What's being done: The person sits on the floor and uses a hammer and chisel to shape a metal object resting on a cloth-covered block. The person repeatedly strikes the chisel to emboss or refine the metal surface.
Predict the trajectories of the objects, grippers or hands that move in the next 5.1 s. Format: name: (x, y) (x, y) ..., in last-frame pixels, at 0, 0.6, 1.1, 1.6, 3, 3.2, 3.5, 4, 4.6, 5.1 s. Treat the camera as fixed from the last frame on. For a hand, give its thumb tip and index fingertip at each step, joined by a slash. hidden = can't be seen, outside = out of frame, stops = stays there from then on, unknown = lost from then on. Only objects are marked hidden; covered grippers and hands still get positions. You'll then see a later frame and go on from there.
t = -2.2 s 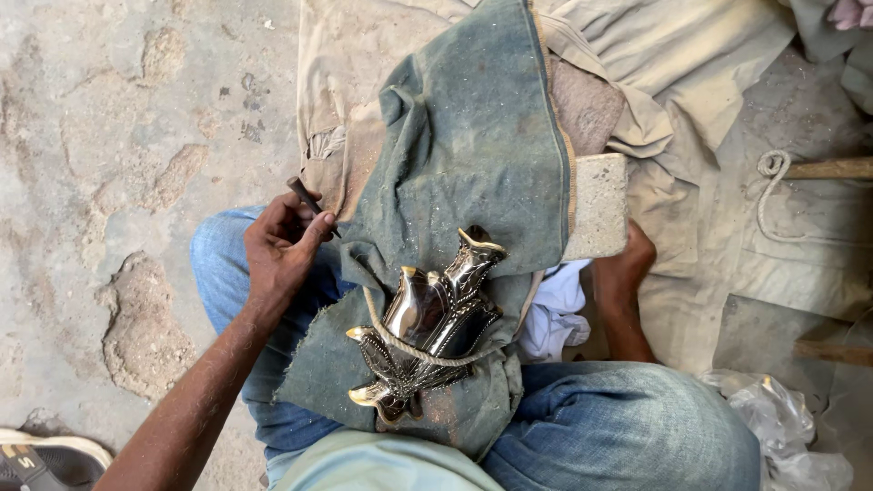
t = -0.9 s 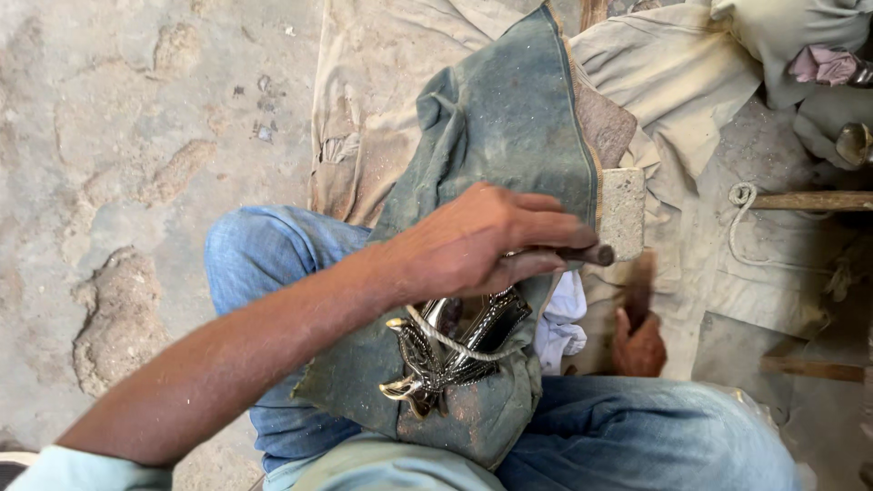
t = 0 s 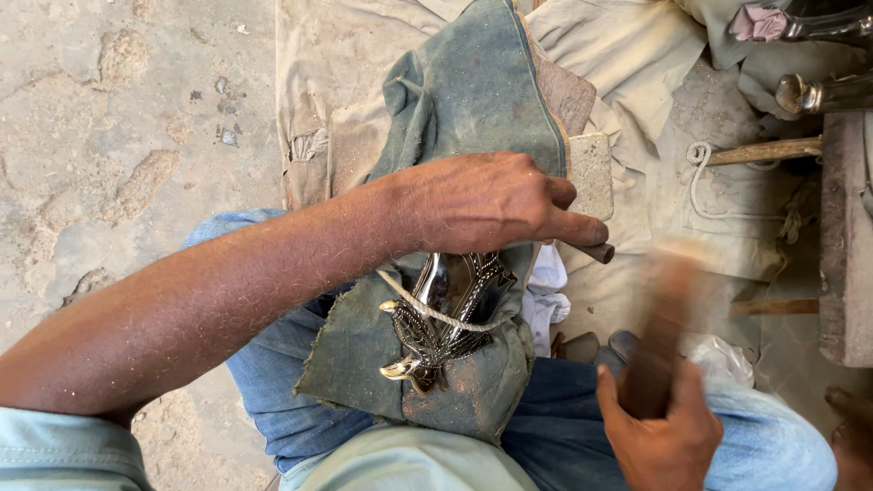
small metal chisel: (587, 247) (581, 249) (571, 235) (559, 227) (517, 217) (517, 213) (508, 215) (496, 187) (492, 183) (504, 188)
wooden mallet stick: (660, 334) (775, 348) (761, 320) (727, 293) (722, 283) (679, 278) (872, 356) (799, 285) (799, 160) (679, 207)
left hand: (548, 233)/(612, 230) (538, 241)/(598, 227) (534, 247)/(587, 221) (528, 242)/(577, 217) (502, 232)/(536, 206) (502, 229)/(536, 197) (489, 228)/(525, 203) (489, 217)/(505, 163) (487, 216)/(505, 159) (492, 221)/(515, 173)
right hand: (602, 371)/(654, 359) (637, 372)/(671, 364) (693, 372)/(733, 359) (706, 357)/(745, 354) (712, 348)/(760, 322) (702, 340)/(749, 313) (708, 326)/(745, 320) (696, 326)/(731, 275) (766, 277)/(769, 245) (750, 272)/(743, 215)

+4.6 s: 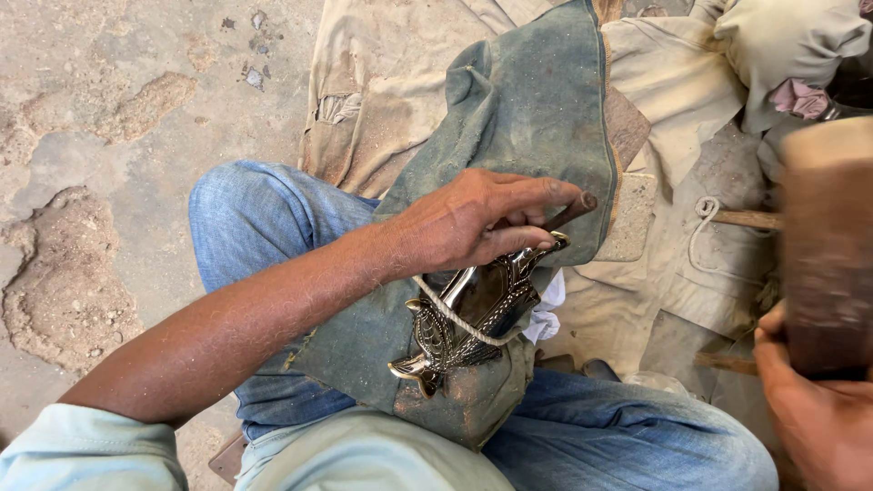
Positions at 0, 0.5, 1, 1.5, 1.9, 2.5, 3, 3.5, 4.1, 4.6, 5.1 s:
small metal chisel: (565, 215) (575, 223) (576, 225) (572, 232) (550, 202) (558, 215) (557, 214) (557, 215) (567, 233) (575, 246) (578, 250)
wooden mallet stick: (827, 259) (708, 272) (778, 271) (770, 347) (772, 264) (713, 215) (654, 249) (684, 242) (668, 264) (719, 270) (673, 288)
left hand: (551, 247)/(585, 196) (555, 253)/(589, 212) (555, 256)/(590, 212) (551, 257)/(584, 214) (544, 238)/(557, 185) (545, 243)/(567, 193) (544, 245)/(565, 202) (547, 248)/(566, 204) (551, 260)/(574, 218) (557, 268)/(584, 230) (559, 271)/(586, 230)
right hand: (766, 353)/(780, 327) (758, 347)/(768, 297) (736, 345)/(739, 321) (747, 321)/(758, 290) (709, 296)/(735, 267) (712, 291)/(714, 267) (703, 312)/(702, 288) (690, 315)/(688, 286) (680, 312)/(688, 274) (673, 328)/(683, 312) (667, 339)/(674, 316)

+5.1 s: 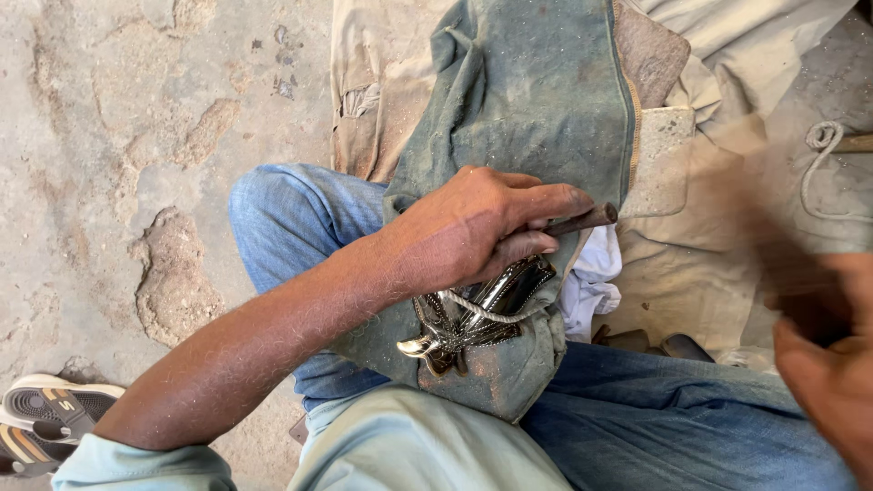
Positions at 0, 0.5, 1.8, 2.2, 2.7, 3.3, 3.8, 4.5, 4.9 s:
small metal chisel: (578, 221) (569, 230) (545, 164) (540, 162) (542, 171) (557, 187) (557, 204) (555, 185) (566, 192)
wooden mallet stick: (777, 245) (707, 250) (787, 284) (781, 274) (793, 261) (825, 258) (825, 210) (791, 306) (814, 274)
left hand: (557, 249)/(586, 195) (546, 250)/(579, 201) (527, 209)/(549, 143) (526, 212)/(545, 154) (526, 220)/(536, 170) (537, 231)/(573, 173) (536, 241)/(560, 196) (529, 221)/(553, 176) (542, 230)/(579, 174)
right hand: (772, 313)/(780, 283) (738, 306)/(757, 259) (716, 302)/(760, 260) (707, 301)/(750, 252) (721, 279)/(772, 245) (744, 291)/(794, 247) (753, 282)/(790, 249) (757, 276)/(765, 259) (734, 313)/(729, 303)

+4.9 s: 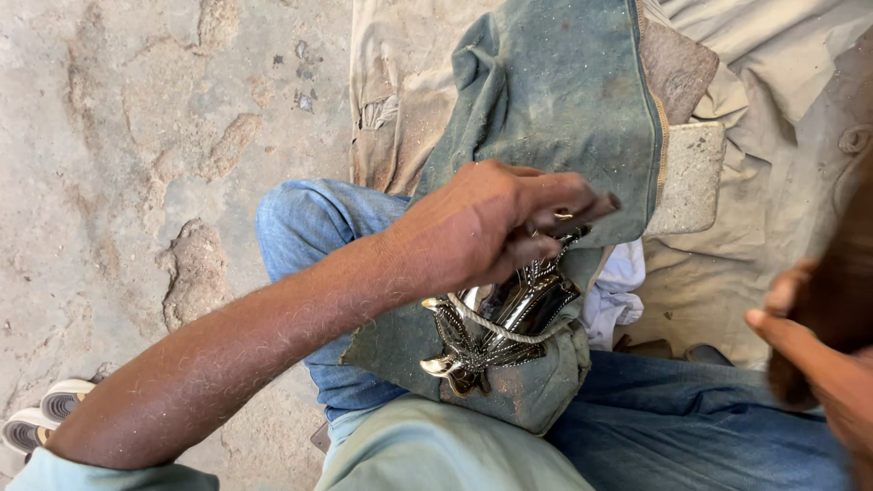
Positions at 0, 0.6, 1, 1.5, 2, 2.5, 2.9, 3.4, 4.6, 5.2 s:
small metal chisel: (581, 218) (599, 290) (602, 306) (604, 309) (604, 308) (603, 306) (602, 300) (590, 292) (583, 262) (568, 248)
wooden mallet stick: (839, 293) (787, 411) (777, 398) (714, 389) (790, 407) (822, 448) (825, 445) (730, 376) (872, 315) (811, 304)
left hand: (556, 256)/(594, 201) (568, 314)/(640, 280) (576, 314)/(642, 296) (565, 324)/(643, 296) (567, 325)/(648, 295) (566, 323)/(646, 297) (565, 319)/(648, 289) (563, 315)/(648, 279) (555, 292)/(614, 243) (551, 280)/(606, 225)
right hand: (754, 333)/(749, 322) (663, 451)/(698, 423) (664, 448)/(685, 428) (655, 462)/(691, 433) (672, 452)/(712, 430) (679, 454)/(723, 425) (683, 456)/(723, 424) (701, 448)/(741, 418) (750, 422)/(792, 393) (798, 415)/(838, 386)

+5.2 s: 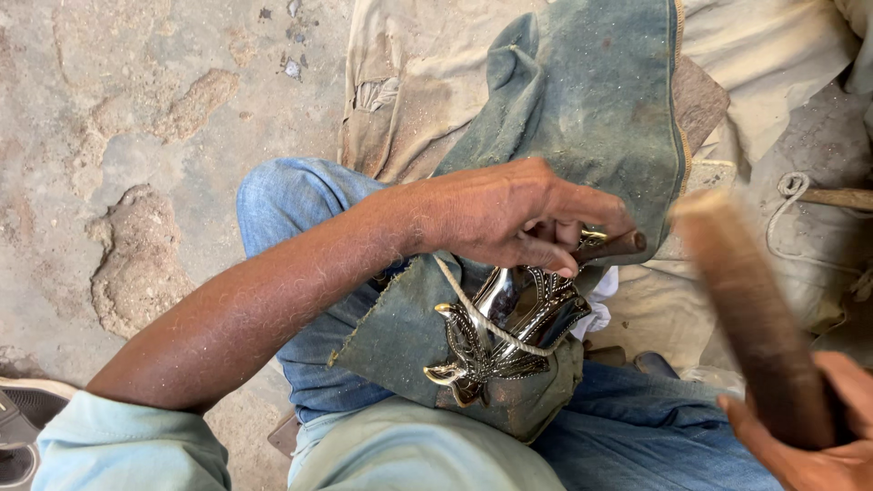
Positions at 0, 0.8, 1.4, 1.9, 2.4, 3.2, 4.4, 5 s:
small metal chisel: (603, 250) (594, 235) (583, 229) (586, 237) (598, 244) (594, 254) (581, 259) (442, 242)
wooden mallet stick: (753, 321) (808, 311) (839, 331) (748, 256) (815, 253) (814, 279) (825, 303) (781, 309)
left hand: (582, 277)/(642, 233) (585, 270)/(603, 229) (574, 264)/(587, 215) (576, 270)/(592, 224) (574, 276)/(590, 235) (571, 284)/(589, 246) (568, 291)/(585, 253) (459, 271)/(451, 232)
right hand: (733, 411)/(765, 388) (728, 376)/(751, 353) (776, 343)/(791, 349) (786, 359)/(785, 337) (792, 369)/(786, 334) (794, 359)/(789, 327) (782, 346)/(768, 348) (709, 364)/(724, 340)

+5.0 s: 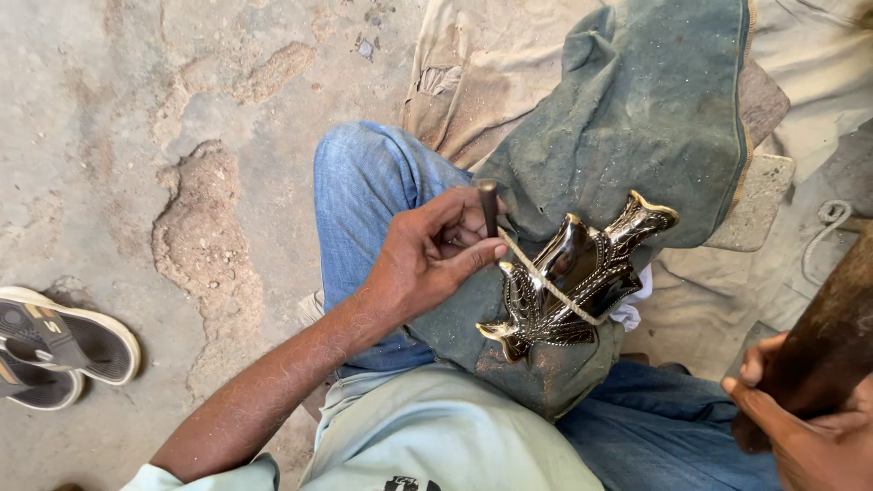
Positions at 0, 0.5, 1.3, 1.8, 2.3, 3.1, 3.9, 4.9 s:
small metal chisel: (491, 218) (507, 241) (470, 339) (531, 366) (604, 201) (621, 212) (603, 199) (594, 206)
wooden mallet stick: (823, 334) (803, 262) (694, 228) (695, 224) (746, 245) (809, 278) (859, 214) outside
white rope loop: (548, 286) (548, 292) (520, 317) (534, 332) (545, 334) stops
left hand: (505, 250)/(502, 209) (491, 252)/(523, 227) (492, 326)/(496, 310) (501, 358)/(538, 337) (598, 236)/(622, 183) (615, 229)/(629, 184) (603, 234)/(605, 185) (598, 238)/(606, 179)
right hand: (737, 382)/(757, 359) (688, 342)/(715, 302) (604, 295)/(630, 277) (605, 287)/(631, 264) (643, 315)/(678, 272) outside outside outside

